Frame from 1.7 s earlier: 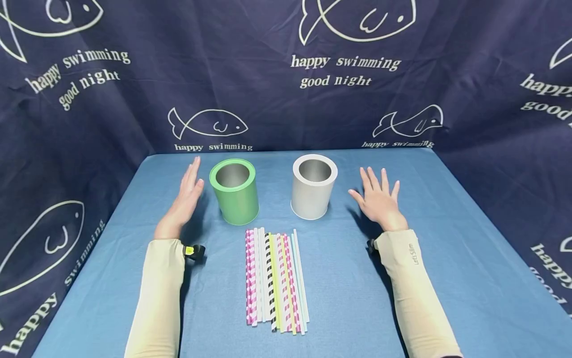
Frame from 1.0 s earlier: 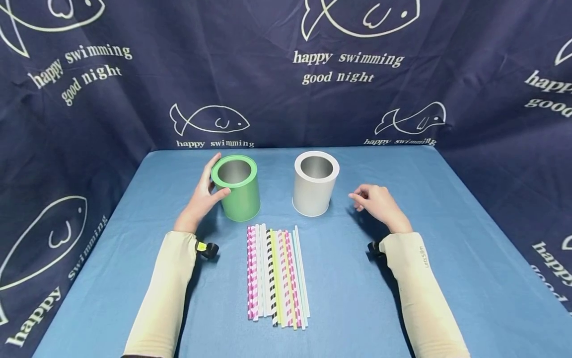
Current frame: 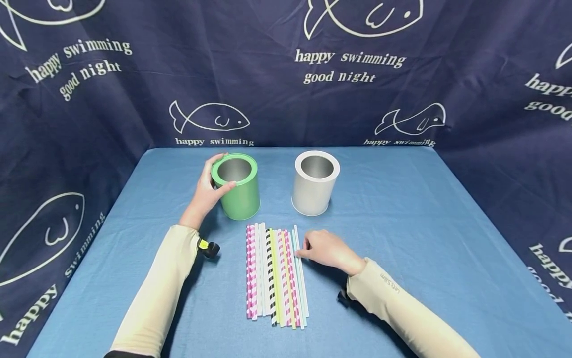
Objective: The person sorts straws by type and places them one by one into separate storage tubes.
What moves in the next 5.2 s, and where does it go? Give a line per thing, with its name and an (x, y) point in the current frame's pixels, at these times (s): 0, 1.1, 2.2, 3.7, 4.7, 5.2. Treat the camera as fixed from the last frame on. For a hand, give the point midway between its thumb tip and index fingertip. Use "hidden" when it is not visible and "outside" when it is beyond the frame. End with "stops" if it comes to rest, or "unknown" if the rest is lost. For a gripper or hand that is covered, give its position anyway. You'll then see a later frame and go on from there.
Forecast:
white wrapped straw: (301, 271) (300, 270) (307, 255) (294, 199) (265, 150) (253, 158)
right hand: (307, 255) (304, 260) (309, 243) (293, 197) (266, 148) (252, 156)

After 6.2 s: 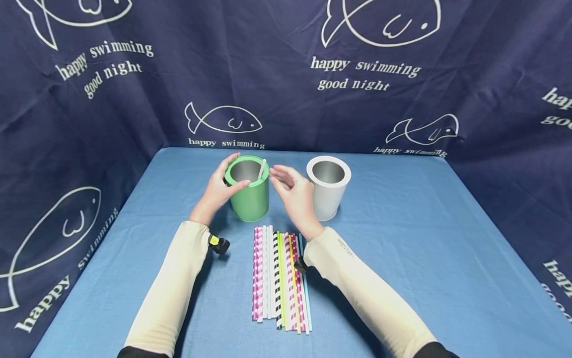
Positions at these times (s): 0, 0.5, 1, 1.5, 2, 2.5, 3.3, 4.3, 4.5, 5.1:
blue straw: (306, 283) (306, 283) (306, 283) (306, 283) (305, 281) (312, 267) (315, 245) (312, 183) (302, 179) (280, 162)
right hand: (276, 172) (292, 209) (307, 239) (310, 261) (310, 263) (314, 254) (316, 233) (312, 188) (306, 177) (281, 161)

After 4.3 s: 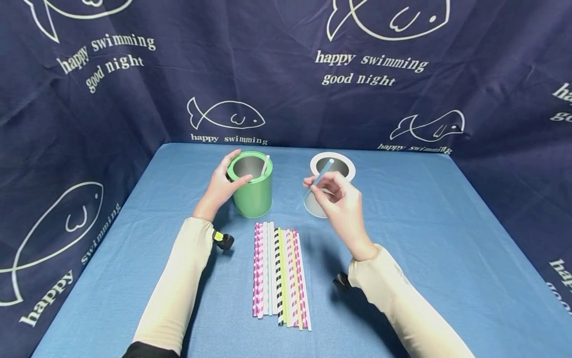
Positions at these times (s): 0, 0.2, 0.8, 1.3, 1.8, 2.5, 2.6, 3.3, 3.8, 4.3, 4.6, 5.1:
blue straw: (317, 180) (307, 175) (284, 158) (270, 159) (264, 168) stops
right hand: (317, 185) (311, 174) (286, 157) (270, 157) (268, 160) (276, 166) (277, 169) (280, 188) (291, 203) (300, 217) (305, 228) (307, 253)

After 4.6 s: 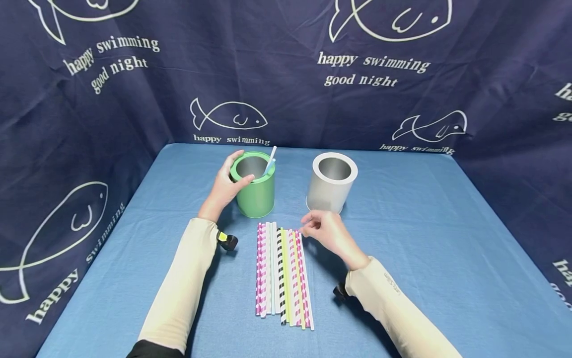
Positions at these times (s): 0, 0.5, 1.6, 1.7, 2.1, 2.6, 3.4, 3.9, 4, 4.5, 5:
white wrapped straw: (307, 280) (307, 280) (307, 272) (308, 266) (311, 249) (314, 218) (296, 158) (284, 155) (281, 155) (271, 159) (271, 161)
right hand: (307, 228) (309, 253) (308, 249) (310, 244) (313, 227) (316, 200) (301, 154) (287, 151) (284, 150) (271, 156) (270, 161)

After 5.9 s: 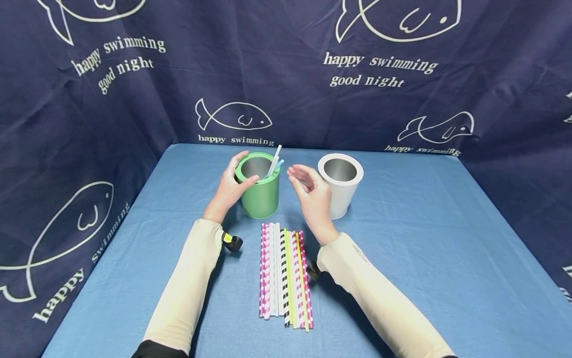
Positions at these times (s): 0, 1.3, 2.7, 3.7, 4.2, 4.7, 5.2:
yellow straw: (302, 281) (302, 281) (302, 281) (302, 279) (306, 268) (306, 265) (302, 235)
right hand: (295, 172) (294, 237) (308, 256) (307, 258) (309, 246) (308, 243) (304, 213)

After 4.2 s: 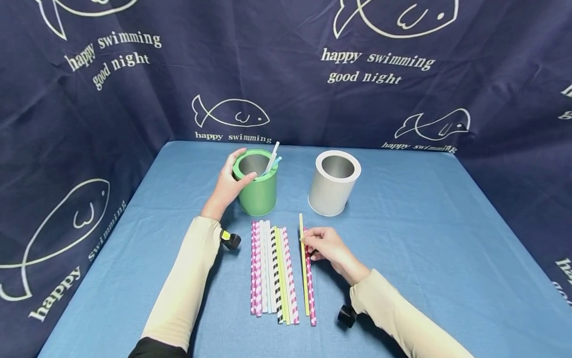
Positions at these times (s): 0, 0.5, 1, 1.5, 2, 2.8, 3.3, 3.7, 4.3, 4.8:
yellow straw: (304, 265) (304, 262) (300, 231) (295, 161) (283, 156) (273, 158) (268, 164) stops
right hand: (307, 242) (306, 240) (302, 210) (298, 154) (289, 151) (273, 159) (271, 158) (284, 162) (298, 186) (283, 224)

